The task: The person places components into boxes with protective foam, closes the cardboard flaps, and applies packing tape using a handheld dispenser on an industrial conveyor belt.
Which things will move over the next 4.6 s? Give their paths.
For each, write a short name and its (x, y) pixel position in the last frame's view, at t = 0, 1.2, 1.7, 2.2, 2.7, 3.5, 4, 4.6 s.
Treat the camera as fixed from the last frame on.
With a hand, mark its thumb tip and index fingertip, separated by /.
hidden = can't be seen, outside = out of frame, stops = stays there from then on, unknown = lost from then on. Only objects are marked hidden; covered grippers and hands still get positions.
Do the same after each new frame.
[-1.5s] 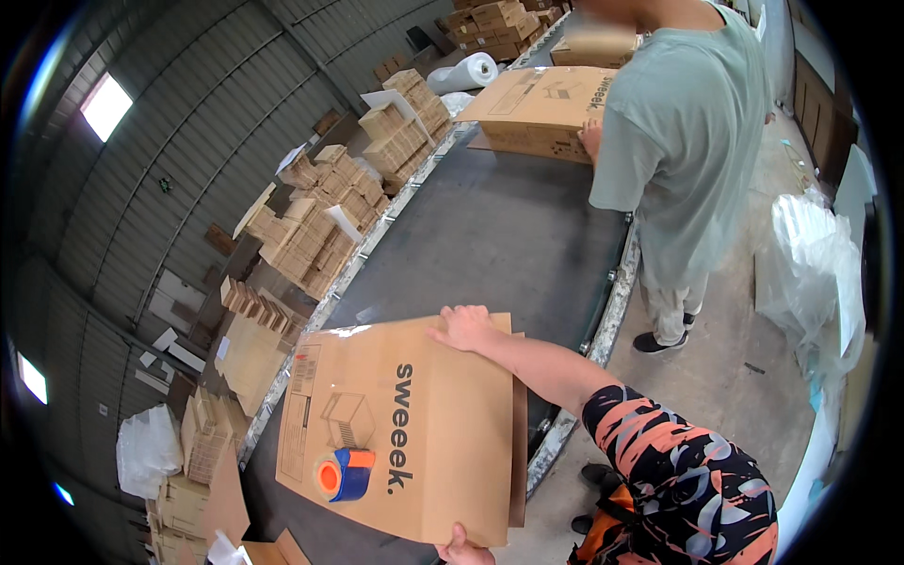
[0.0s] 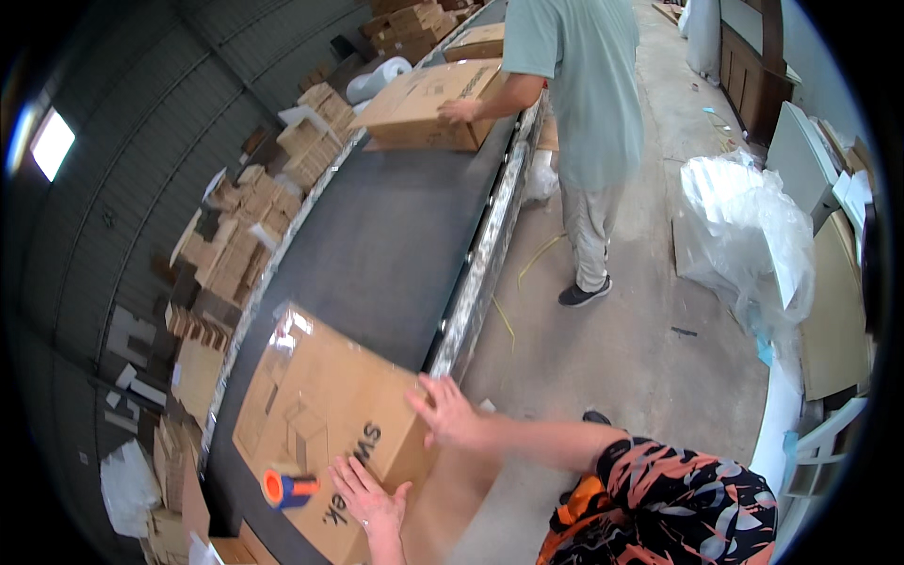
brown sweeek cardboard box: (339, 431) (338, 400) (339, 393) (337, 390) (339, 384) (346, 384) (345, 381) (352, 308)
left hand: (405, 491)/(346, 464) (414, 482)/(361, 448) (418, 477)/(365, 443) (422, 469)/(367, 435) (424, 463)/(370, 430) (428, 447)/(375, 410) (429, 444)/(381, 411) (424, 395)/(367, 361)
right hand: (429, 444)/(407, 393) (437, 450)/(412, 410) (440, 442)/(416, 403) (445, 436)/(421, 391) (443, 432)/(420, 384) (446, 412)/(424, 362) (447, 412)/(431, 362) (625, 341)/(616, 328)

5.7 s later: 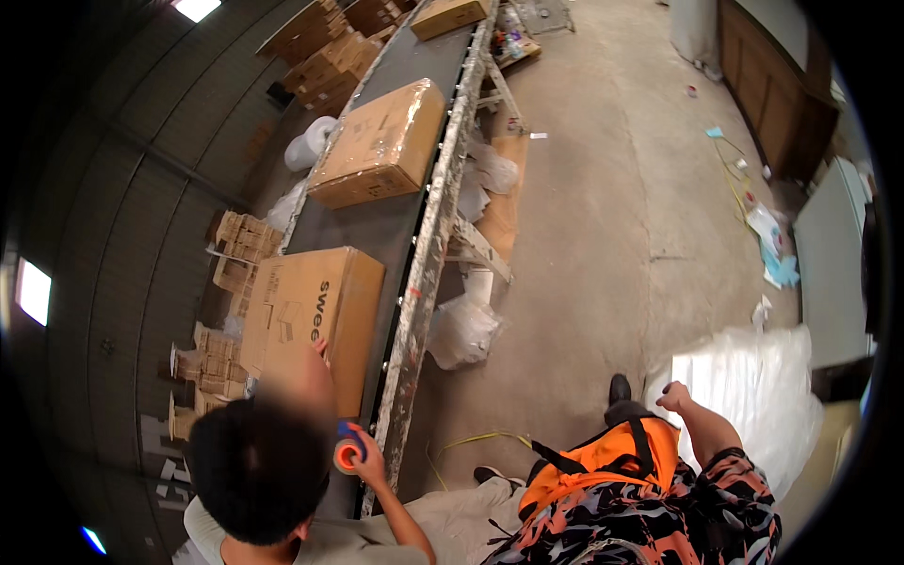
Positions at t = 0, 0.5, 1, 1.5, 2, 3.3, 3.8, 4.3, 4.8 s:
brown sweeek cardboard box: (311, 325) (311, 325) (311, 325) (311, 337) (309, 333) (313, 324) (323, 338) (313, 319) (315, 330)
left hand: (361, 456)/(330, 454) (513, 414)/(503, 411) (355, 253)/(325, 268) (321, 281)/(307, 299) (336, 279)/(306, 292) (336, 264)/(299, 284) (317, 274)/(284, 286) (314, 261)/(279, 273) (318, 271)/(286, 282)
right hand: (654, 406)/(662, 395) (667, 328)/(671, 322) (619, 225)/(618, 221) (557, 193)/(561, 191) (554, 206)/(553, 209) (503, 203)/(501, 212) (406, 133)/(398, 148) (278, 250)/(290, 256) (285, 268)/(287, 271)

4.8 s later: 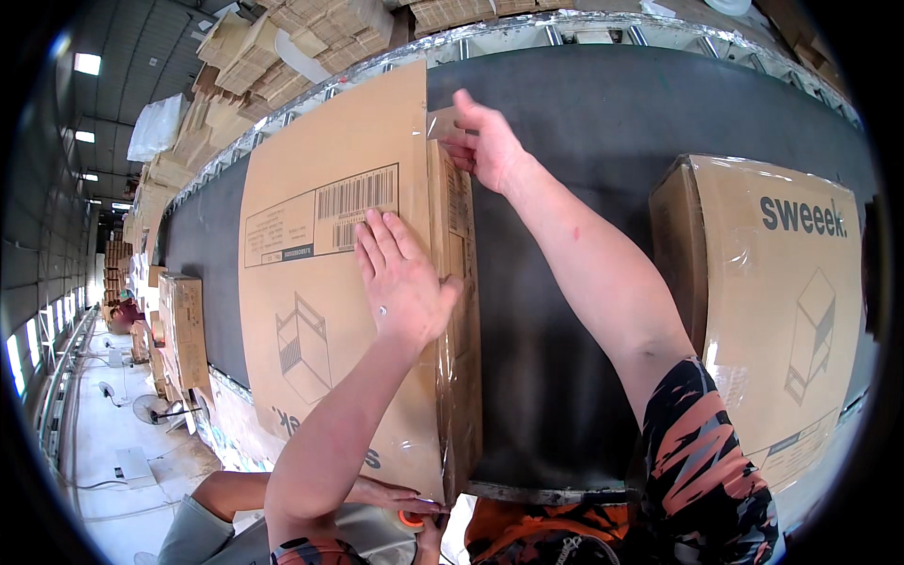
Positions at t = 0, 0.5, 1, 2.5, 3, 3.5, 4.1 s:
brown sweeek cardboard box: (356, 290) (357, 290) (357, 326) (384, 428) (365, 445) (376, 473) (389, 442)
left hand: (451, 277)/(384, 214) (454, 278)/(390, 214) (467, 236)/(403, 193) (417, 443)/(376, 421) (441, 442)/(420, 436) (478, 485)/(479, 494) (499, 413)/(495, 409)
right hand: (448, 122)/(449, 123) (442, 127)/(485, 94) (418, 133)/(449, 112) (532, 387)/(584, 371) (490, 429)/(459, 413) (471, 423)/(449, 405) (492, 418)/(486, 392)

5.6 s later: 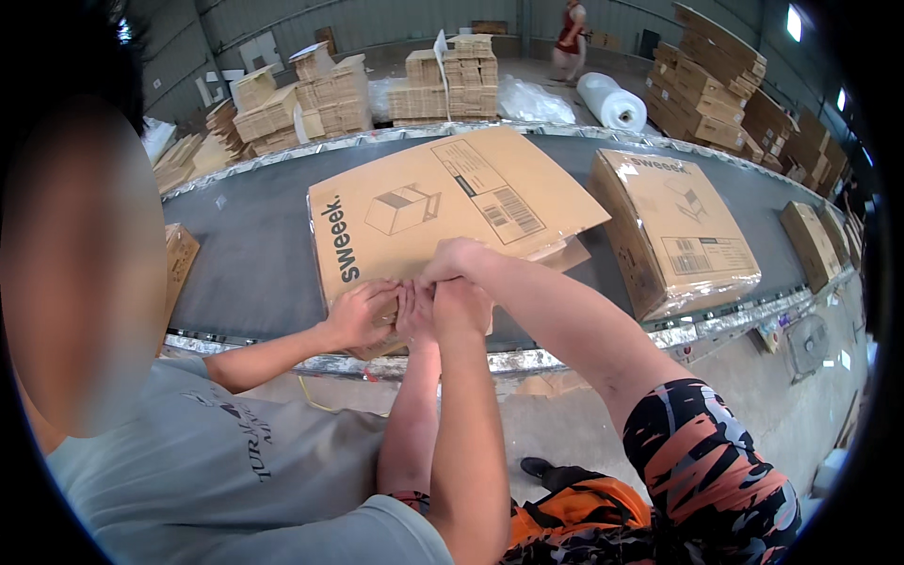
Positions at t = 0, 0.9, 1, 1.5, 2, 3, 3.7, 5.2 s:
brown sweeek cardboard box: (177, 261) (177, 261) (177, 261) (177, 261) (177, 261) (177, 261) (177, 261) (172, 292)
brown sweeek cardboard box: (445, 219) (443, 222) (442, 226) (434, 224) (526, 200) stops
blue and orange tape dispenser: hidden (477, 350) (471, 345) (474, 296) (476, 240) hidden hidden (253, 296)
left hand: (418, 307)/(415, 280) (462, 299)/(438, 278) (459, 301)/(434, 281) (446, 316)/(464, 295) (472, 353)/(468, 332) outside outside (126, 329)/(123, 318)
right hand: (430, 288)/(442, 275) (475, 375)/(496, 354) (467, 365)/(485, 346) (458, 348)/(461, 328) (482, 245)/(509, 220) (433, 485)/(428, 477) (169, 382)/(176, 370) (142, 341)/(151, 327)

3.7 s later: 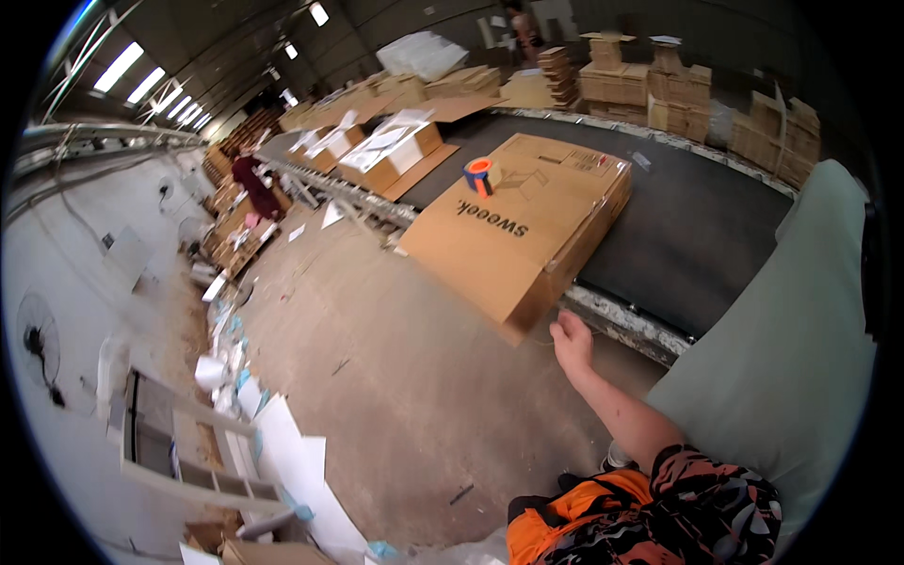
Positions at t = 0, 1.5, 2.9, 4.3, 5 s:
brown sweeek cardboard box: (525, 219) (544, 217) (542, 229) (565, 238) (584, 235)
blue and orange tape dispenser: (482, 175) (482, 175) (482, 175) (482, 175) (512, 204)
left hand: outside (427, 224)/(427, 210) (479, 276)/(512, 240) (510, 286)/(539, 272) (539, 307)/(563, 303)
right hand: (547, 329)/(556, 317) (528, 263)/(556, 254) (548, 324)/(559, 310) (606, 341)/(597, 329) (509, 203)/(493, 198)

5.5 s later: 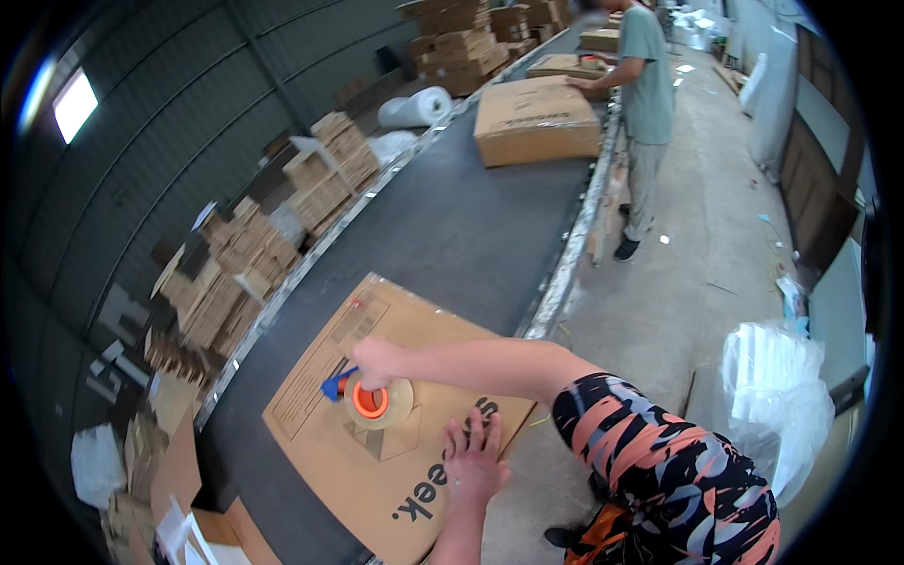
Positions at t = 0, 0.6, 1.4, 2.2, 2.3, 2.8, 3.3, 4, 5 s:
brown sweeek cardboard box: (393, 417) (412, 400) (406, 398) (428, 391) (429, 389) (436, 389) (420, 377) (420, 387) (423, 386)
blue and orange tape dispenser: (367, 395) (500, 321) (548, 364) (565, 409) (585, 415) (579, 394) (588, 358) (527, 460) (439, 491)
left hand: (499, 462)/(494, 418) (512, 431)/(481, 384) (504, 436)/(476, 387) (495, 442)/(467, 391) (496, 447)/(464, 393) (496, 448)/(464, 397) (466, 504)/(416, 462) (482, 488)/(438, 449) (469, 508)/(391, 476)
right hand: (383, 380)/(372, 367) (489, 316)/(478, 286) (536, 371)/(524, 346) (574, 432)/(565, 412) (586, 436)/(578, 403) (574, 416)/(613, 381) (595, 363)/(616, 324) (533, 452)/(520, 429) (437, 486)/(439, 463)

